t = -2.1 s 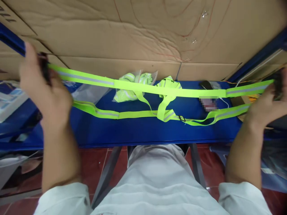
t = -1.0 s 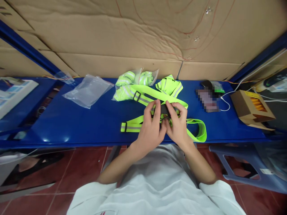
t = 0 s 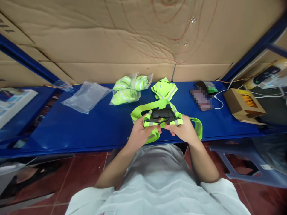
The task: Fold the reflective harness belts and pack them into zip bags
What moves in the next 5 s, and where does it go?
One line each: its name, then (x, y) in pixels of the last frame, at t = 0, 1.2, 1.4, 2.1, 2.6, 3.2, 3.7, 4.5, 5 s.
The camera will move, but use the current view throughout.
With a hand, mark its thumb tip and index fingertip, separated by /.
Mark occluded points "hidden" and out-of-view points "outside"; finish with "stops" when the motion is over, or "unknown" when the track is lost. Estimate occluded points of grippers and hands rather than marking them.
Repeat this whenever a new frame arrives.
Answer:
neon yellow reflective harness belt: (163, 118) (161, 128) (166, 130) (166, 132) (163, 132) (170, 132) (173, 134) (166, 132) (173, 135)
left hand: (161, 122)/(159, 122) (173, 140)/(173, 128) (175, 145)/(175, 131) (171, 141)/(172, 133) (171, 140)/(172, 134) (175, 143)/(176, 138) (176, 150)/(177, 144) (174, 138)/(173, 132) (176, 145)/(181, 143)
right hand: (162, 126)/(167, 128) (170, 126)/(167, 120) (173, 120)/(175, 128) (165, 117)/(162, 115) (161, 135)/(157, 121) (166, 120)/(165, 122) (168, 118)/(166, 124) (163, 126)/(159, 115) (167, 122)/(170, 128)

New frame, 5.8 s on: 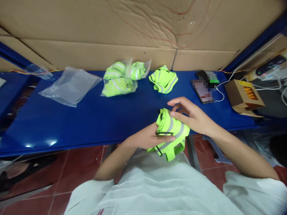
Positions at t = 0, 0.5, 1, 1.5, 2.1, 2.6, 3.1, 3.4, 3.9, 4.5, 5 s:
neon yellow reflective harness belt: (171, 131) (168, 132) (172, 126) (169, 124) (172, 114) (175, 114) (174, 115) (175, 114) (178, 106) (178, 103) (178, 110)
left hand: (178, 140)/(178, 133) (178, 142)/(176, 136) (174, 141)/(174, 139) (171, 140)/(171, 136) (163, 118)/(157, 120) (163, 124)/(158, 117) (161, 124)/(155, 101) (165, 134)/(165, 93) (159, 111)/(159, 106) (162, 119)/(172, 121) (159, 121)/(152, 108)
right hand: (170, 114)/(166, 108) (161, 131)/(161, 116) (175, 111)/(169, 117) (171, 105)/(169, 115) (176, 102)/(176, 105) (183, 99)/(181, 103) (181, 99)/(180, 105) (172, 109)/(172, 108) (182, 94)/(183, 98) (185, 90)/(183, 96) (195, 94)/(188, 103)

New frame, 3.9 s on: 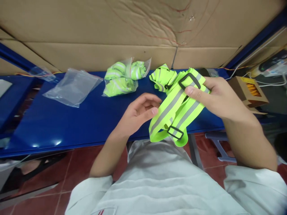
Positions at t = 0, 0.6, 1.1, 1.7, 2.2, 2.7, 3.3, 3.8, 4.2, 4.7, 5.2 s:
neon yellow reflective harness belt: (178, 105) (178, 101) (178, 108) (176, 110) (172, 112) (174, 110) (177, 118) (181, 119) (174, 126) (168, 126) (174, 131)
left hand: (159, 110)/(159, 105) (163, 117)/(173, 119) (159, 120)/(152, 107) (164, 113)/(167, 87) (166, 110)/(172, 114) (163, 106)/(162, 103) (165, 117)/(167, 114) (183, 133)/(183, 118) (176, 140)/(177, 135) (177, 142)/(178, 133) (183, 143)/(181, 132)
right hand: (182, 92)/(183, 96) (185, 88)/(183, 94) (195, 91)/(188, 101) (180, 101)/(179, 102) (175, 102)/(178, 101) (181, 100)/(181, 99) (187, 104)/(186, 105) (177, 109)/(175, 108) (173, 108)/(167, 102) (161, 138)/(161, 107) (168, 124)/(165, 113)

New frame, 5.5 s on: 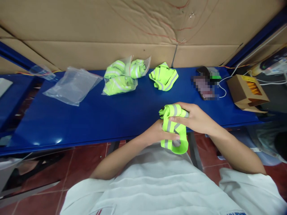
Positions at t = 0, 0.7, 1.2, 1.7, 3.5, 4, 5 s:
neon yellow reflective harness belt: (174, 127) (177, 113) (175, 121) (179, 115) (172, 123) (161, 124) (166, 124)
left hand: (182, 138)/(181, 129) (176, 124)/(168, 115) (166, 113)/(176, 121) (163, 118)/(163, 126) (164, 134)/(172, 131) (168, 138)/(160, 90) (173, 154)/(170, 150)
right hand: (168, 119)/(169, 114) (174, 105)/(177, 103) (171, 108)/(173, 104) (175, 103)/(177, 101) (175, 109)/(171, 110) (160, 125)/(159, 112) (162, 118)/(157, 110)

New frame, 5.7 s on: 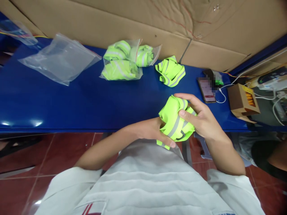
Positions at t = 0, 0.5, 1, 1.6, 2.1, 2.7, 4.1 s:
neon yellow reflective harness belt: (176, 121) (171, 114) (170, 114) (182, 110) (178, 111) (173, 120) (178, 116)
clear plastic zip bag: (61, 59) (61, 59) (61, 59) (61, 59) (61, 59) (61, 59) (146, 113)
left hand: (178, 151)/(179, 139) (173, 136)/(174, 127) (171, 132)/(171, 128) (170, 128)/(168, 101) (178, 120)/(168, 101) (176, 127)/(163, 112) (149, 123)/(158, 111)
right hand: (176, 113)/(173, 97) (180, 108)/(174, 94) (161, 129)/(169, 98) (191, 105)/(179, 103) (179, 112)/(177, 102) (170, 124)/(171, 108) (175, 119)/(181, 105)

